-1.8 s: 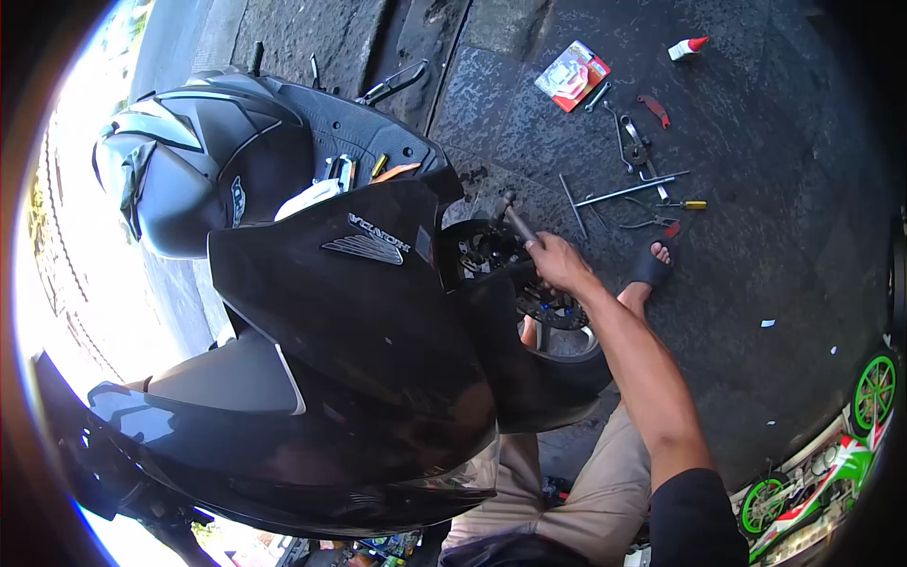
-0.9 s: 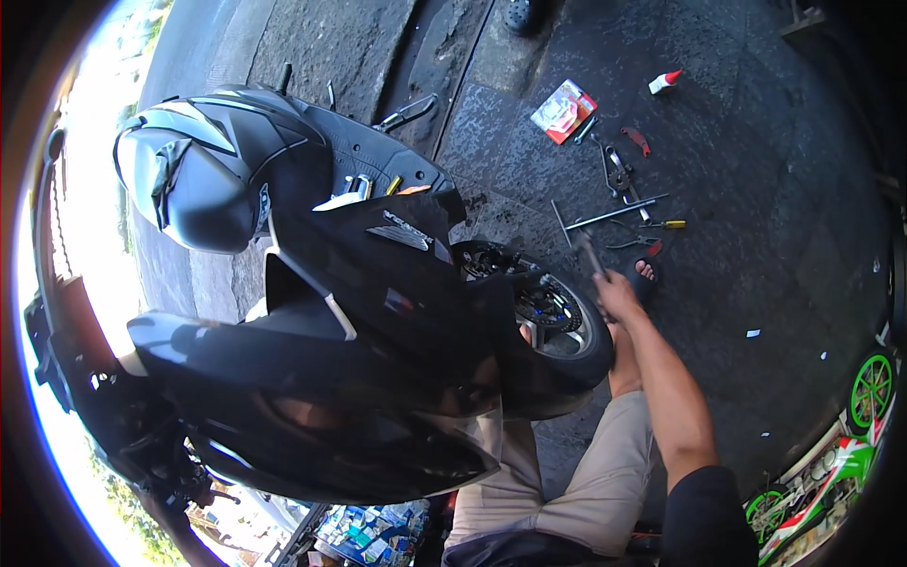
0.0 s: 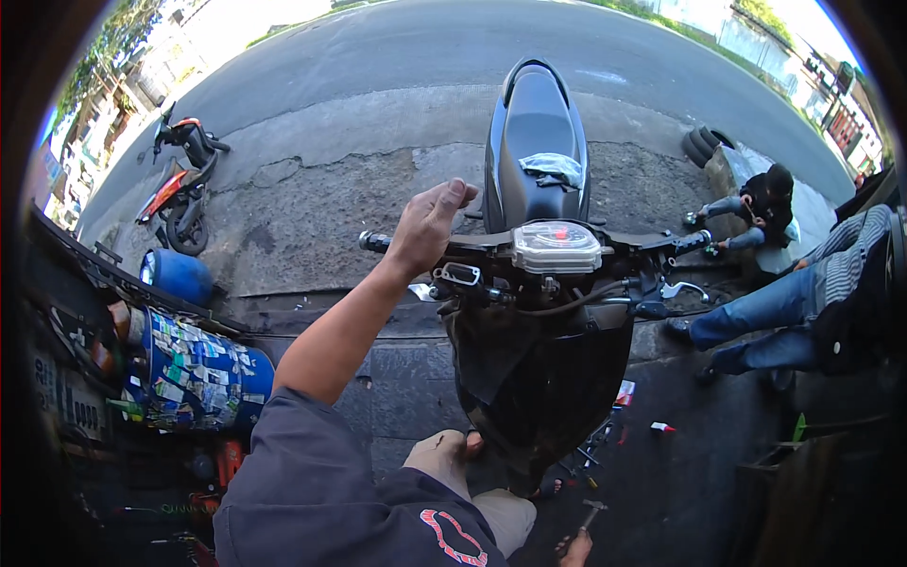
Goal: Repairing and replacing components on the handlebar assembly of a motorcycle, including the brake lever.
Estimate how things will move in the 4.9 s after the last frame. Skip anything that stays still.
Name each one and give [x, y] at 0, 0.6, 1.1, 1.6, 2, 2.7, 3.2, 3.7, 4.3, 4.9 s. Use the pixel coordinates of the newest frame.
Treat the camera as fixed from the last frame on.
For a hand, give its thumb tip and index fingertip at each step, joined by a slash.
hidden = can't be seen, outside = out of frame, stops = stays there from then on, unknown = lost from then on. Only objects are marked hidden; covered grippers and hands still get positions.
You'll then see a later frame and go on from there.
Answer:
small hammer with dark handle: [588, 520] outside [496, 545] [466, 517] [424, 500] [356, 464] stops
silver brake lever: [421, 291] [421, 291] [421, 291] [421, 291] [404, 303] [408, 291] [405, 308] [407, 305] [410, 287] [407, 297]
left hand: [458, 179]/[474, 191] [507, 337]/[491, 311] [491, 378]/[489, 370] [415, 251]/[430, 261] [416, 261]/[411, 308] [410, 272]/[414, 298] [416, 271]/[416, 307] [417, 265]/[413, 304] [408, 276]/[408, 290] [413, 274]/[413, 298]
right hand: [587, 523]/[570, 535] [536, 554]/[521, 559] [494, 558]/[482, 562] [456, 511]/[448, 507] [365, 477]/[357, 472] [358, 464]/[352, 459] [352, 461]/[346, 458] [361, 461]/[354, 456] [350, 455]/[344, 450] [357, 458]/[349, 454]

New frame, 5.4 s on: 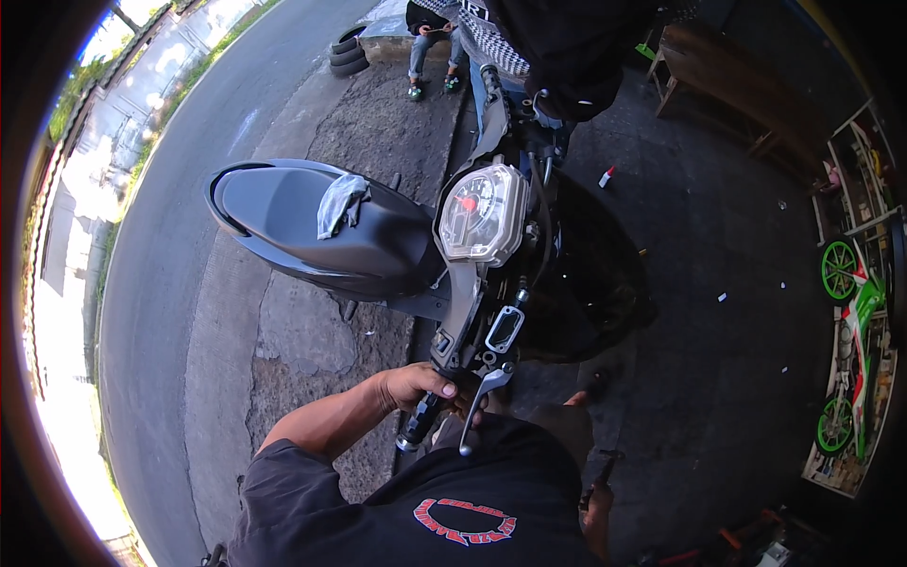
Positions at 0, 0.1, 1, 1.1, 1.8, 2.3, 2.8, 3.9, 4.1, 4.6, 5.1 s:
left hand: [449, 389]/[486, 394] [451, 392]/[483, 395] [457, 392]/[490, 399] [459, 393]/[487, 396] [456, 391]/[492, 392] [460, 394]/[471, 399] [459, 394]/[489, 398] [459, 398]/[471, 407] [459, 391]/[489, 397] [458, 394]/[488, 396] [455, 396]/[479, 398]

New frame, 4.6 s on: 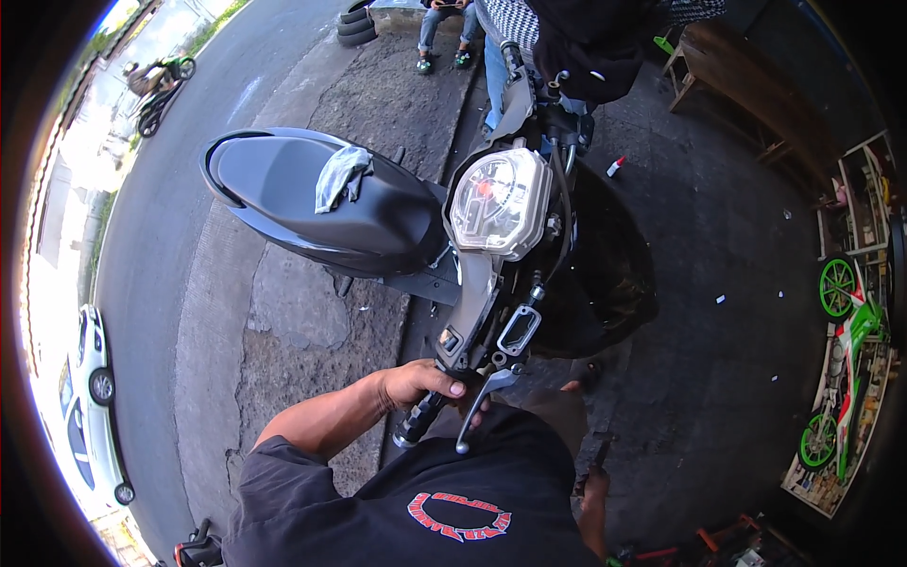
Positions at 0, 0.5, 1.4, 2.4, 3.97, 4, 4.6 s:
small hammer with dark handle: [599, 459] [591, 465] [590, 456] [583, 462] [552, 476] [550, 479] [464, 494]
left hand: [460, 391]/[489, 392] [457, 393]/[480, 393] [451, 388]/[482, 388] [455, 390]/[474, 392] [458, 387]/[482, 385] [459, 386]/[481, 387] [475, 367]/[491, 374]
right hand: [593, 463]/[588, 470] [585, 468]/[580, 475] [585, 459]/[579, 465] [576, 464]/[571, 470] [548, 478]/[542, 484] [545, 480]/[538, 486] [459, 493]/[452, 494]

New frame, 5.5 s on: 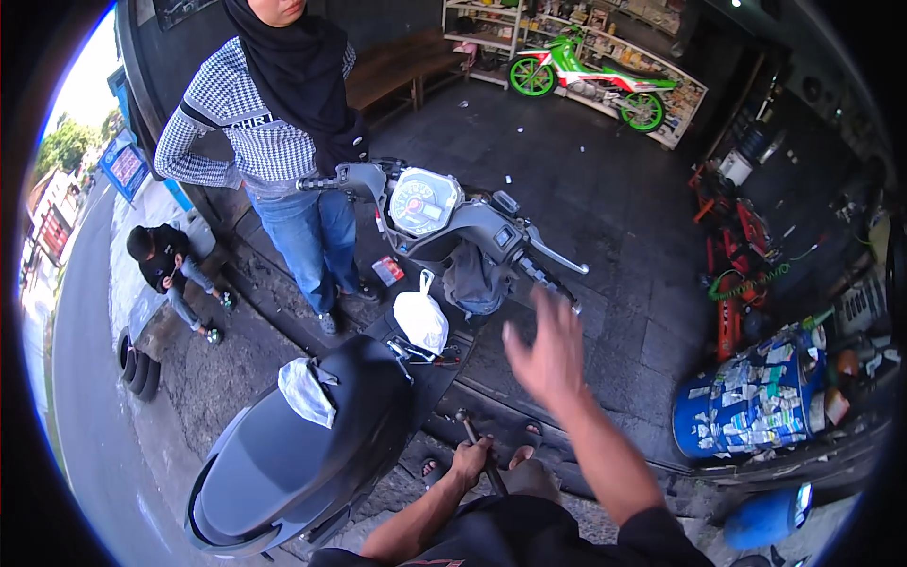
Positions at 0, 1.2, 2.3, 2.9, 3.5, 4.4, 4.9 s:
small hammer with dark handle: [483, 454] [471, 464] [466, 472] [454, 475] [475, 466] stops
silver brake lever: [554, 255] [561, 255] [562, 285] [561, 269] [566, 259] stops
left hand: [489, 436]/[491, 445] [484, 448]/[481, 458] [477, 456]/[476, 466] [467, 460]/[464, 472] [490, 464]/[489, 459] [493, 444]/[496, 456] [492, 452]/[494, 463]
right hand: [513, 331]/[541, 290] [527, 263]/[547, 245] [526, 266]/[534, 256] [521, 258]/[533, 247] [526, 258]/[538, 248] [540, 253]/[548, 241] [531, 261]/[544, 249]

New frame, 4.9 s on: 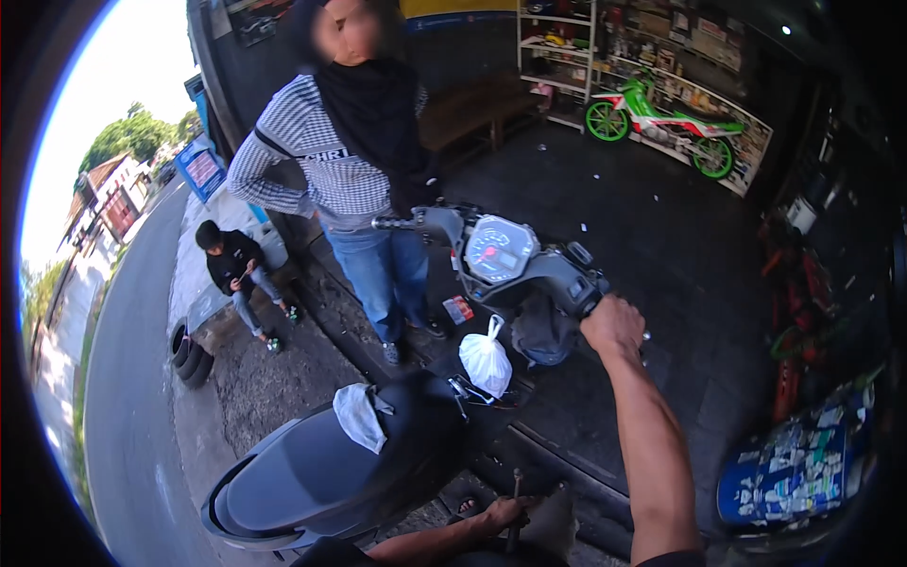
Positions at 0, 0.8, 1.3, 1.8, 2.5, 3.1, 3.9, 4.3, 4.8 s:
silver brake lever: [628, 315] [631, 303] [626, 317] [631, 307] [630, 314] [630, 309] [633, 295] [632, 303] [630, 304]
left hand: [533, 500]/[533, 511] [527, 499]/[532, 504] [521, 521]/[525, 508] [530, 503]/[531, 510] [533, 495]/[531, 508] [529, 493]/[526, 505] [541, 490]/[537, 501] [534, 490]/[532, 503] [524, 499]/[524, 504]
right hand: [599, 318]/[613, 306] [592, 312]/[612, 296] [596, 311]/[608, 296] [598, 314]/[611, 298] [596, 311]/[609, 296] stops

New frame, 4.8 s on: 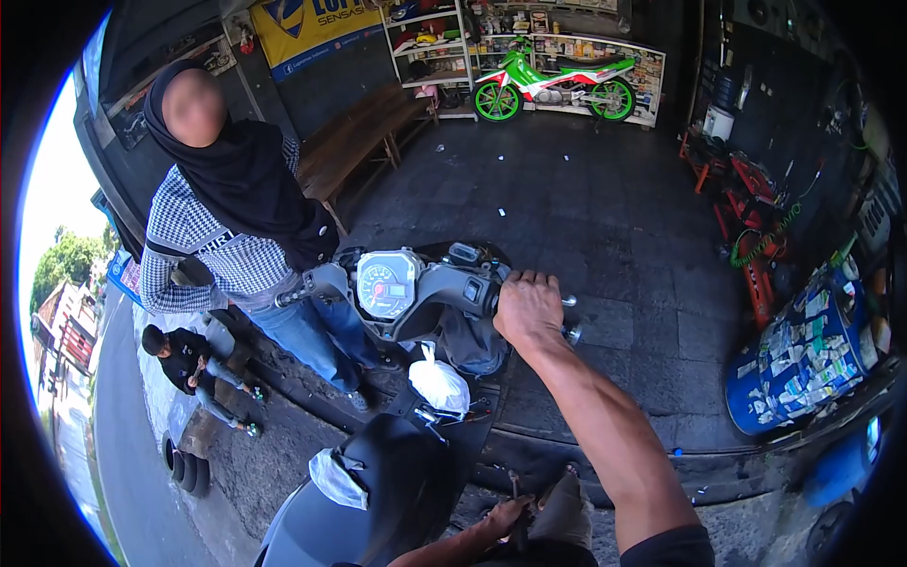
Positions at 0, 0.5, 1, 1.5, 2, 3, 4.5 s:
small hammer with dark handle: [519, 507] [522, 506] [530, 492] [592, 435] [661, 365] [647, 301] hidden
silver brake lever: [547, 288] [544, 287] [544, 283] [533, 289] [533, 289] [536, 303] [553, 327]
left hand: [527, 501]/[529, 506] [531, 511]/[535, 498] [539, 479]/[540, 490] [607, 431]/[598, 442] [495, 315]/[534, 298] [504, 313]/[523, 303] [544, 326]/[524, 356]
right hand: [512, 301]/[521, 280] [513, 301]/[518, 283] [507, 295]/[506, 271] [589, 426]/[583, 434] [645, 350]/[644, 355] [627, 300]/[630, 302] [506, 262]/[508, 260]

